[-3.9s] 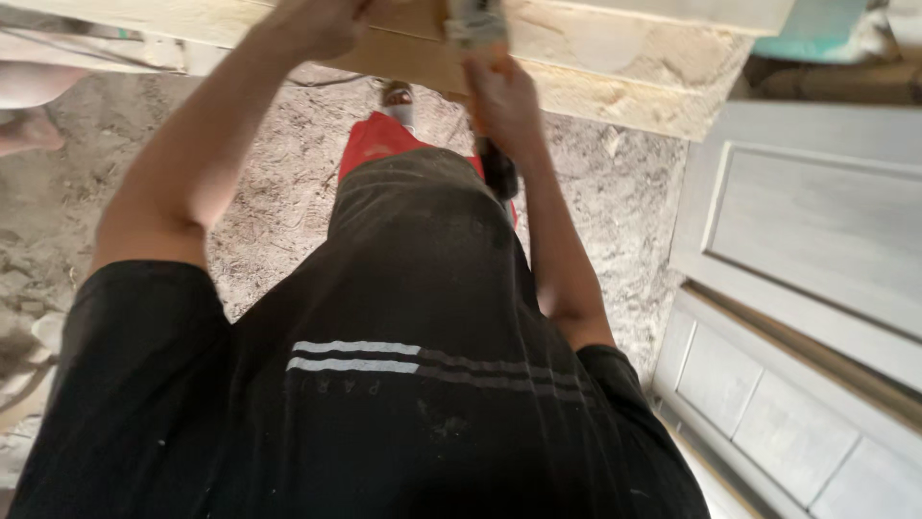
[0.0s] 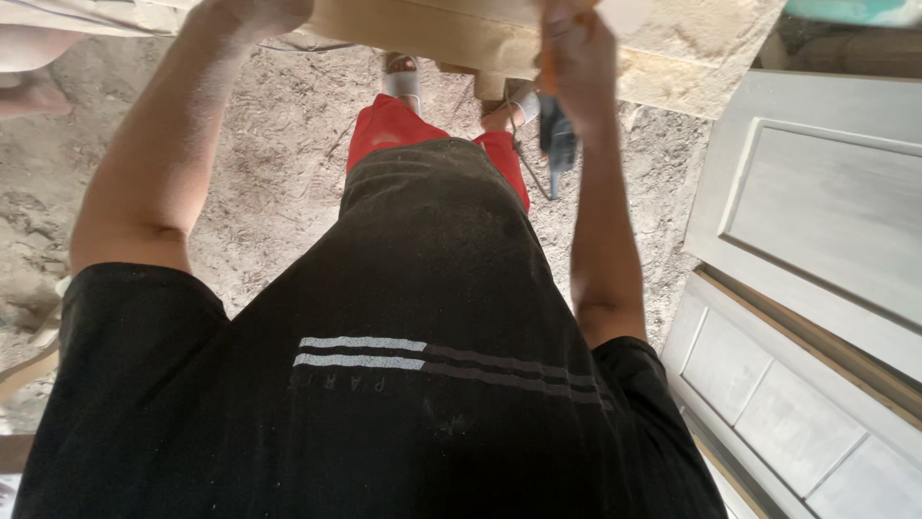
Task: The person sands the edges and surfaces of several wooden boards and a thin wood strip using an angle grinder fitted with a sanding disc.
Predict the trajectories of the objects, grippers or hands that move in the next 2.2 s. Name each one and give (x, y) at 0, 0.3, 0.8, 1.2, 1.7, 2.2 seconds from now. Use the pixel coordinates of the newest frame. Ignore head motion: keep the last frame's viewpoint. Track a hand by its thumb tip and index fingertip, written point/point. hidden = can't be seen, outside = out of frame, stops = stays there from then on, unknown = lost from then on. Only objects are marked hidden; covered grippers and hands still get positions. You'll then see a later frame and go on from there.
orange and black angle grinder: (559, 65) (474, 64) (673, 50) (701, 27) (550, 47) (802, 9)
right hand: (550, 17)/(548, 27) (448, 31)/(460, 43) outside/(691, 2) outside (531, 31)/(539, 39) outside

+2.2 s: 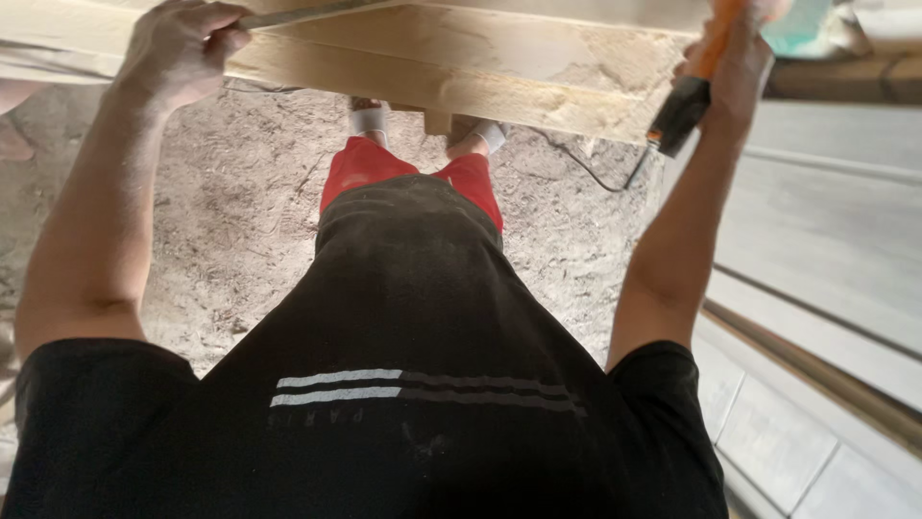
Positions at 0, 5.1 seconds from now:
orange and black angle grinder: (709, 58) (481, 111)
right hand: (754, 4)/(711, 20) (463, 70)/(467, 82)

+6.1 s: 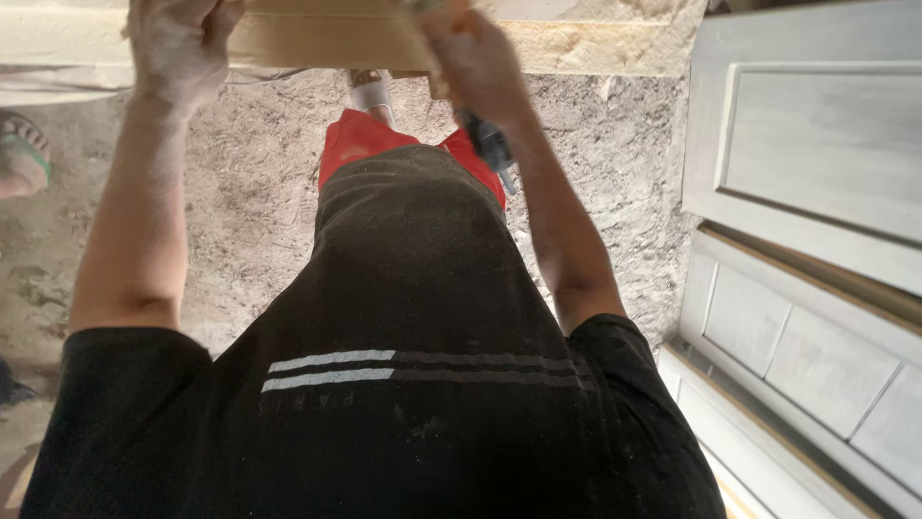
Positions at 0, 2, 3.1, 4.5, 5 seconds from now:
orange and black angle grinder: (464, 65) (735, 35) (681, 39) (633, 53) (805, 49)
left hand: outside/(232, 14) (181, 38)/(191, 55) (170, 44)/(174, 75) (173, 34)/(182, 70) outside
right hand: (440, 31)/(451, 41) outside outside (641, 7)/outside (867, 25)/(801, 26)

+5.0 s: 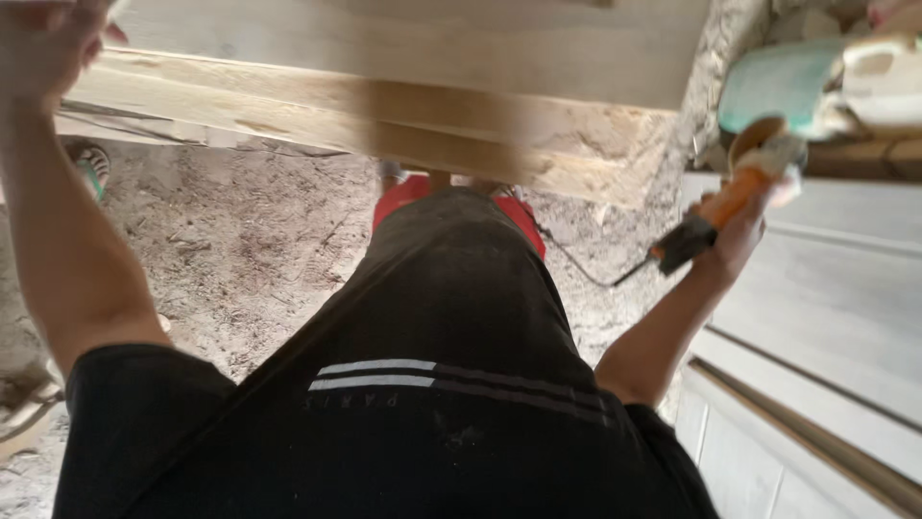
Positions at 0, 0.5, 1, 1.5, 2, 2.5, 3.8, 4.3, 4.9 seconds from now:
orange and black angle grinder: (732, 199) (617, 262) (596, 283) (499, 192) (436, 155) (418, 153) (642, 192) (403, 155) (635, 190)
thin wood strip: hidden outside outside (345, 108) (339, 119) (319, 104) (299, 99) (228, 92) (282, 88)
right hand: (775, 187)/(729, 181) (658, 257)/(620, 245) (628, 285)/(598, 269) (509, 187)/(492, 182) (435, 156)/(434, 168) (398, 153)/(410, 165) (671, 152)/(654, 156) (383, 146)/(404, 157) (644, 162)/(650, 148)

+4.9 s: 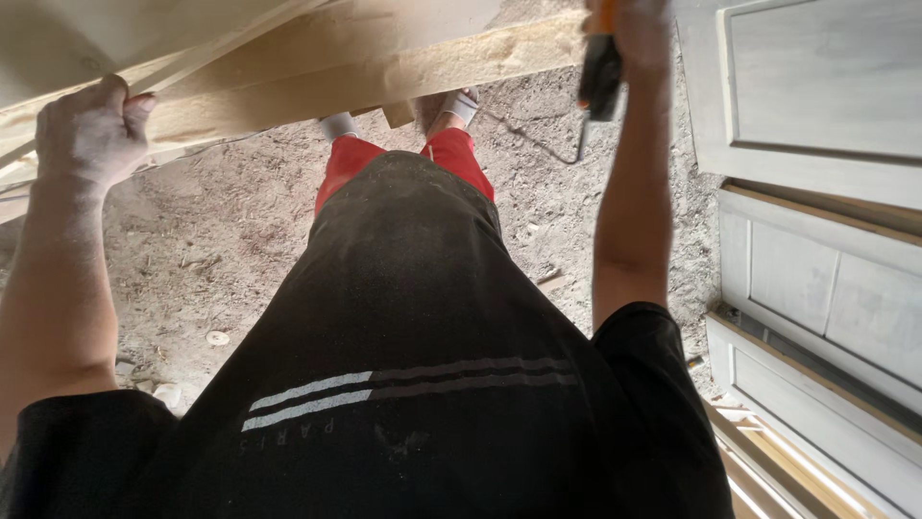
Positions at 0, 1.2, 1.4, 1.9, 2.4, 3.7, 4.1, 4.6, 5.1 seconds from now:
orange and black angle grinder: (604, 32) (364, 87) (508, 70) outside (367, 87) (408, 81) (364, 83) (658, 28) (496, 70)
thin wood strip: (173, 72) (175, 71) (180, 70) (193, 71) (163, 67) (163, 61) (163, 67) (173, 68) (164, 94)
left hand: (144, 107)/(124, 124) (160, 83)/(152, 90) (164, 85)/(147, 100) (165, 85)/(157, 101) (170, 80)/(153, 83) (142, 80)/(126, 98) (139, 95)/(126, 109) (135, 96)/(128, 102) (160, 107)/(145, 113)
right hand: outside (343, 89)/(353, 75) (488, 22)/(493, 11) outside (339, 77)/(364, 82) (367, 72)/(368, 41) (349, 92)/(339, 72) outside (483, 20)/(485, 1)

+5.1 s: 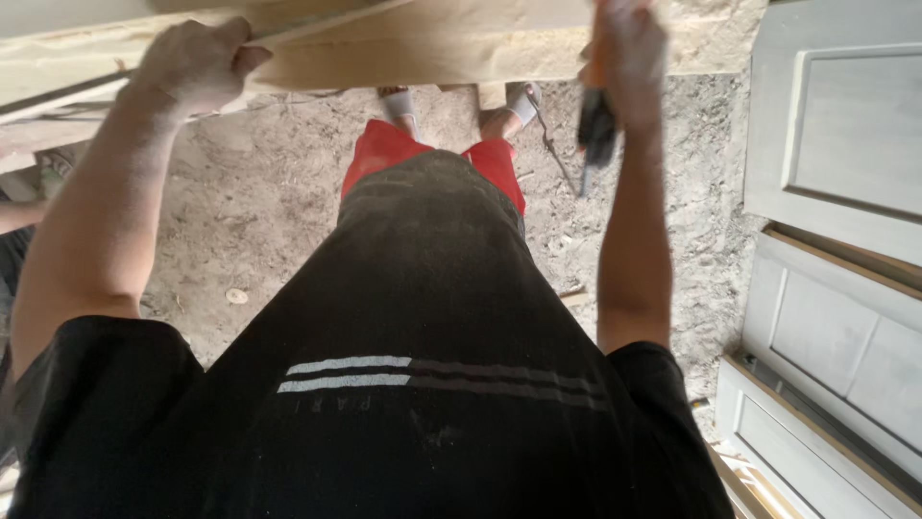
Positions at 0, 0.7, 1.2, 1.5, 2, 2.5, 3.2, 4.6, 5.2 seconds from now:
orange and black angle grinder: (601, 69) (561, 76) (566, 72) (569, 69) (509, 71) (769, 37) (431, 75) (430, 75) (757, 36)
thin wood strip: (267, 37) (278, 31) (249, 11) (251, 7) (258, 9) (252, 18) hidden (295, 14) (306, 28)
left hand: (263, 51)/(243, 54) (261, 49)/(244, 56) (239, 33)/(220, 37) (249, 19)/(224, 25) (232, 27)/(220, 39) (205, 29)/(217, 28) (262, 21)/(260, 23) (272, 35)/(263, 42) (267, 58)/(259, 69)
right hand: (600, 17)/outside (542, 30)/(536, 2) unknown

